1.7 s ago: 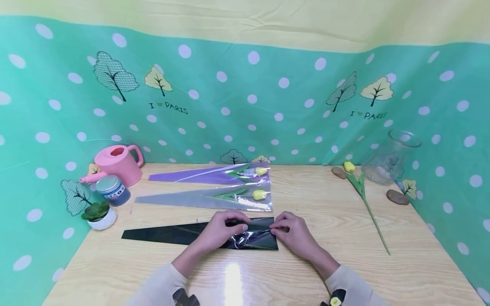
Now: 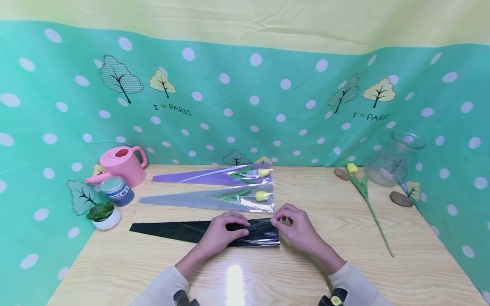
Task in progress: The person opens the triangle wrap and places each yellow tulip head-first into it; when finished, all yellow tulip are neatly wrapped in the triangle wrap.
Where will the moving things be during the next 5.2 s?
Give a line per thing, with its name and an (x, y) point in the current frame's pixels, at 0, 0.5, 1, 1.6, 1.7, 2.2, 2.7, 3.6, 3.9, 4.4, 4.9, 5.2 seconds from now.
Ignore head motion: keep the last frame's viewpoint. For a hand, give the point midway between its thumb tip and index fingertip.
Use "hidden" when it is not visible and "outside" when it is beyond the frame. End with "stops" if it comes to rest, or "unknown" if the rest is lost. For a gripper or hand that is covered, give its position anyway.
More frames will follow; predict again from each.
yellow tulip with green stem: (368, 203) (368, 203) (368, 203) (368, 203) (368, 203) (369, 206) (371, 209) (361, 194) (348, 197) (328, 199) (310, 208) (301, 210)
right hand: (269, 225) (267, 222) (281, 210) (365, 198) (370, 200) (373, 206) (374, 210) (356, 197) (340, 198) (319, 200) (298, 210) (288, 214)

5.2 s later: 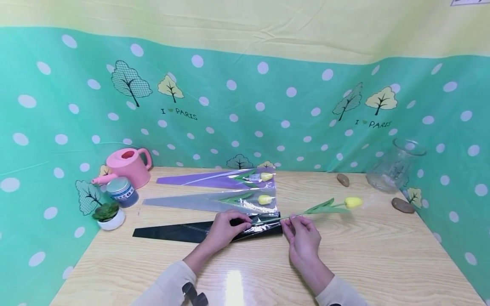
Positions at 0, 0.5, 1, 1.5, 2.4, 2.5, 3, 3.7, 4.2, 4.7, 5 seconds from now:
yellow tulip with green stem: (305, 213) (294, 225) (294, 225) (290, 225) (284, 224) (281, 225) (270, 227) (260, 229) stops
right hand: (291, 217) (303, 217) (326, 216) (323, 214) (311, 214) (308, 216) (296, 219) (299, 216) (312, 211) (309, 218) (307, 221)

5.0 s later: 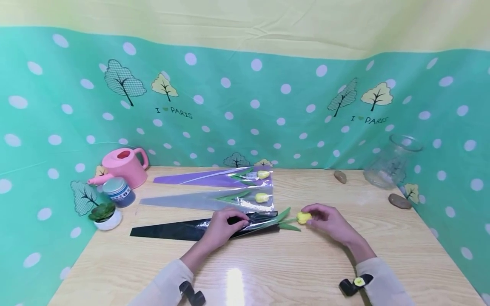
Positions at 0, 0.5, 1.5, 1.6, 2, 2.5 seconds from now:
yellow tulip with green stem: (256, 227) (257, 227) (240, 228) (241, 228) (238, 228) (231, 229)
right hand: (303, 219) (303, 218) (287, 219) (286, 219) (285, 219) (278, 223)

